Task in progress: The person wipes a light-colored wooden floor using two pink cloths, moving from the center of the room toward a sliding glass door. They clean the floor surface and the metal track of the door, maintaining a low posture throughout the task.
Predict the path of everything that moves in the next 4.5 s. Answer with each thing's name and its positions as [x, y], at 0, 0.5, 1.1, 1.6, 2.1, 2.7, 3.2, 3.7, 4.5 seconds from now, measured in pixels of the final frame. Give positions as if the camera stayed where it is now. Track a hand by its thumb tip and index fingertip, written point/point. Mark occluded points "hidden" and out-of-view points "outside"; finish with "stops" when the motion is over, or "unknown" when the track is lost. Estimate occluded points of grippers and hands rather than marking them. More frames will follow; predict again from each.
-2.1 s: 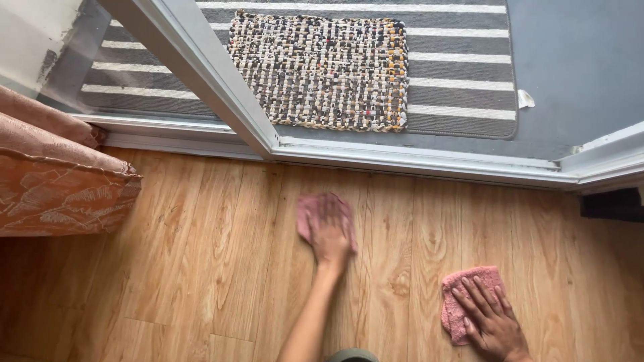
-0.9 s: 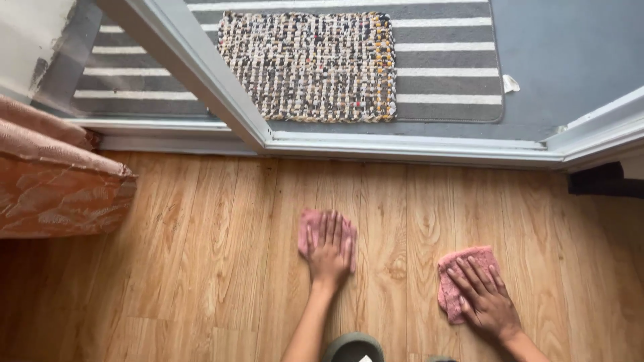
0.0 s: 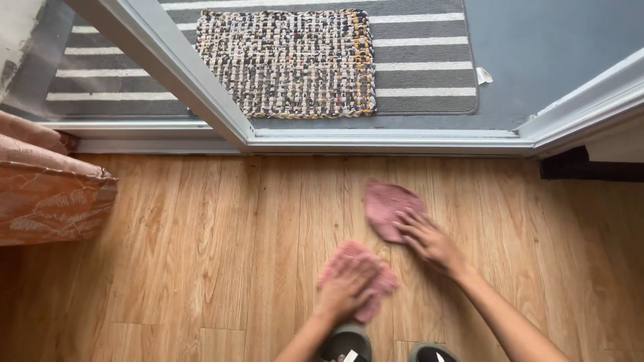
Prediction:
mauve pink cloth: [394, 211] [437, 181] [474, 203] [410, 237] [398, 233] [438, 242] [455, 248] stops
coral pink cloth: [357, 280] [296, 262] [295, 262] [295, 262] [292, 263] [316, 240] [248, 233] [355, 240] [305, 233]
left hand: [373, 291]/[374, 263] [317, 261]/[295, 237] [315, 262]/[295, 237] [316, 258]/[295, 236] [314, 254]/[309, 243] [303, 238]/[294, 228] [281, 217]/[257, 202] [365, 247]/[373, 237] [323, 234]/[310, 211]
right hand: [407, 239]/[395, 222] [427, 194]/[429, 171] [453, 214]/[466, 191] [409, 252]/[400, 231] [402, 238]/[398, 220] [431, 245]/[425, 239] [433, 255]/[434, 228] stops

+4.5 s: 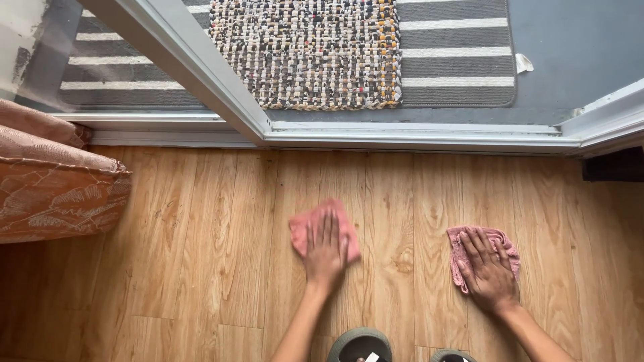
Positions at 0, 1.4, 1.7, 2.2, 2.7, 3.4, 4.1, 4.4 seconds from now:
mauve pink cloth: [483, 257] [473, 219] [447, 278] [508, 219] [513, 302] [489, 265] [550, 288] [550, 288]
coral pink cloth: [324, 233] [298, 273] [295, 263] [294, 261] [291, 261] [295, 258] [312, 241] [376, 245]
left hand: [343, 235]/[330, 211] [318, 283]/[315, 254] [316, 277]/[312, 249] [316, 275]/[307, 245] [313, 276]/[305, 246] [315, 271]/[305, 242] [336, 239]/[313, 221] [400, 257]/[390, 230]
right hand: [461, 265]/[464, 233] [445, 219]/[458, 189] [428, 288]/[426, 257] [483, 212]/[504, 190] [491, 298]/[491, 271] [465, 267]/[470, 235] [522, 290]/[534, 258] [522, 290]/[534, 257]

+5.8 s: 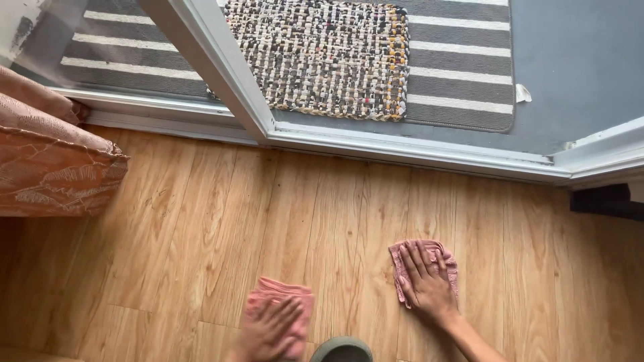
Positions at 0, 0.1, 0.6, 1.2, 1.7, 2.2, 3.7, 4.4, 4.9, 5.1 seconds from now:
mauve pink cloth: [424, 271] [425, 271] [425, 270] [425, 269] [427, 271] [428, 267] [482, 241] [530, 239] [490, 314] [535, 268]
coral pink cloth: [279, 317] [251, 296] [306, 227] [224, 248] [286, 319] [194, 247] [310, 277] [310, 271] stops
left hand: [297, 333]/[299, 304] [268, 306]/[274, 288] [320, 229]/[308, 204] [248, 253]/[231, 228] [306, 329]/[304, 297] [219, 229]/[184, 227] [335, 289]/[324, 257] stops
right hand: [401, 279]/[404, 248] [402, 278]/[405, 248] [402, 276]/[404, 246] [403, 277]/[405, 247] [403, 277]/[405, 247] [404, 276]/[405, 245] [455, 235]/[468, 213] [502, 230]/[513, 215] [468, 311]/[467, 280] [510, 258]/[528, 235]

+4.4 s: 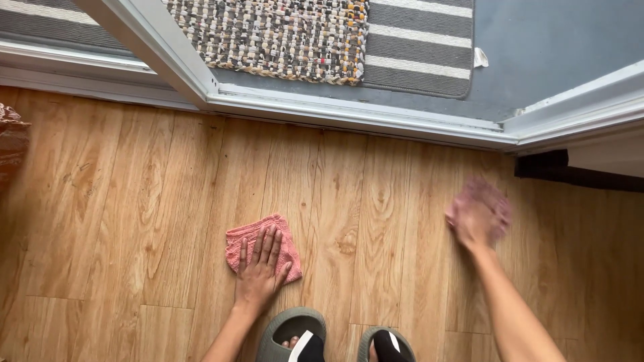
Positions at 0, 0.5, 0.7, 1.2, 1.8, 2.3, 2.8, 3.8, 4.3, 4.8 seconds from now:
mauve pink cloth: [479, 209] [439, 282] [482, 236] [414, 271] [426, 233] [431, 237] [456, 284] [469, 230] [384, 271] [419, 266]
coral pink cloth: [263, 249] [262, 251] [260, 251] [260, 246] [260, 249] [263, 248] [320, 257] [274, 224] [277, 237] [214, 200]
left hand: [291, 265]/[280, 233] [290, 264]/[277, 233] [288, 263]/[275, 233] [287, 263]/[273, 232] [287, 264]/[273, 234] [293, 284]/[276, 262] [294, 239]/[299, 245] [301, 229]/[273, 198] [301, 246]/[278, 211] [240, 192]/[204, 175]
right hand: [455, 201]/[465, 186] [419, 280]/[419, 251] [461, 227]/[478, 205] [393, 278]/[397, 248] [405, 231]/[420, 206] [461, 227]/[478, 211] [438, 282]/[446, 255] [451, 219]/[470, 199] [362, 274]/[364, 243] [400, 269]/[404, 240]

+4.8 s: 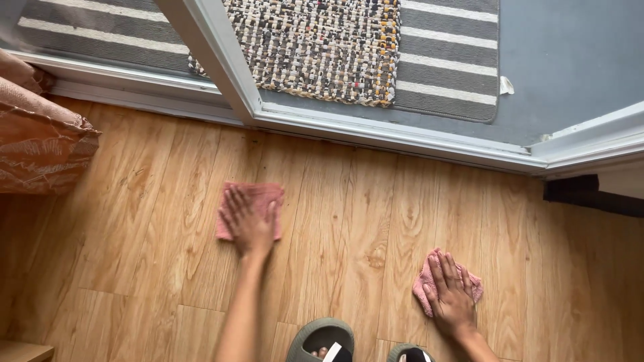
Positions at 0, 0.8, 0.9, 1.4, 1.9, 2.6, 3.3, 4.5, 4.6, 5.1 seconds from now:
mauve pink cloth: [447, 285] [447, 284] [444, 283] [448, 283] [448, 284] [447, 283] [400, 214] [332, 270] [373, 258] [313, 226]
coral pink cloth: [251, 211] [213, 216] [256, 197] [212, 313] [248, 191] [153, 295] [235, 288] [230, 284] stops
left hand: [275, 204]/[242, 188] [229, 202]/[193, 196] [267, 196]/[245, 177] [231, 325]/[234, 290] [261, 183]/[236, 171] [175, 278]/[134, 275] [262, 280]/[226, 260] [257, 278]/[222, 258] stops
right hand: [427, 287]/[432, 258] [428, 287]/[431, 257] [427, 287]/[431, 257] [430, 287]/[433, 257] [431, 287]/[434, 258] [431, 287]/[434, 257] [378, 233]/[370, 200] [309, 281]/[305, 248] [346, 258]/[351, 224] [290, 230]/[292, 200]

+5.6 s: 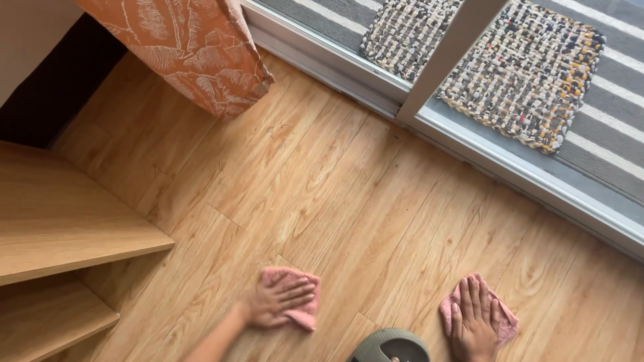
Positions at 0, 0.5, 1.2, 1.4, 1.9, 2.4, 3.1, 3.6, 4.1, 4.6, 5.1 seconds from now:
mauve pink cloth: [478, 312] [477, 310] [482, 309] [483, 307] [482, 315] [481, 305] [472, 282] [407, 284] [393, 214] [476, 223] [422, 250]
coral pink cloth: [290, 298] [334, 235] [300, 201] [326, 258] [266, 200] [287, 290] [316, 238] stops
left hand: [298, 316]/[314, 296] [349, 246]/[342, 215] [315, 200]/[286, 187] [348, 266]/[329, 236] [284, 184]/[248, 183] [312, 286]/[285, 260] [339, 236]/[312, 210] [342, 247]/[315, 220] stops
right hand: [457, 307]/[466, 281] [458, 307]/[465, 280] [461, 304]/[471, 278] [463, 305]/[473, 278] [460, 305]/[470, 279] [462, 303]/[472, 276] [448, 265]/[471, 246] [381, 292]/[377, 262] [369, 217]/[377, 189] [455, 219]/[468, 196] [398, 255]/[403, 229]

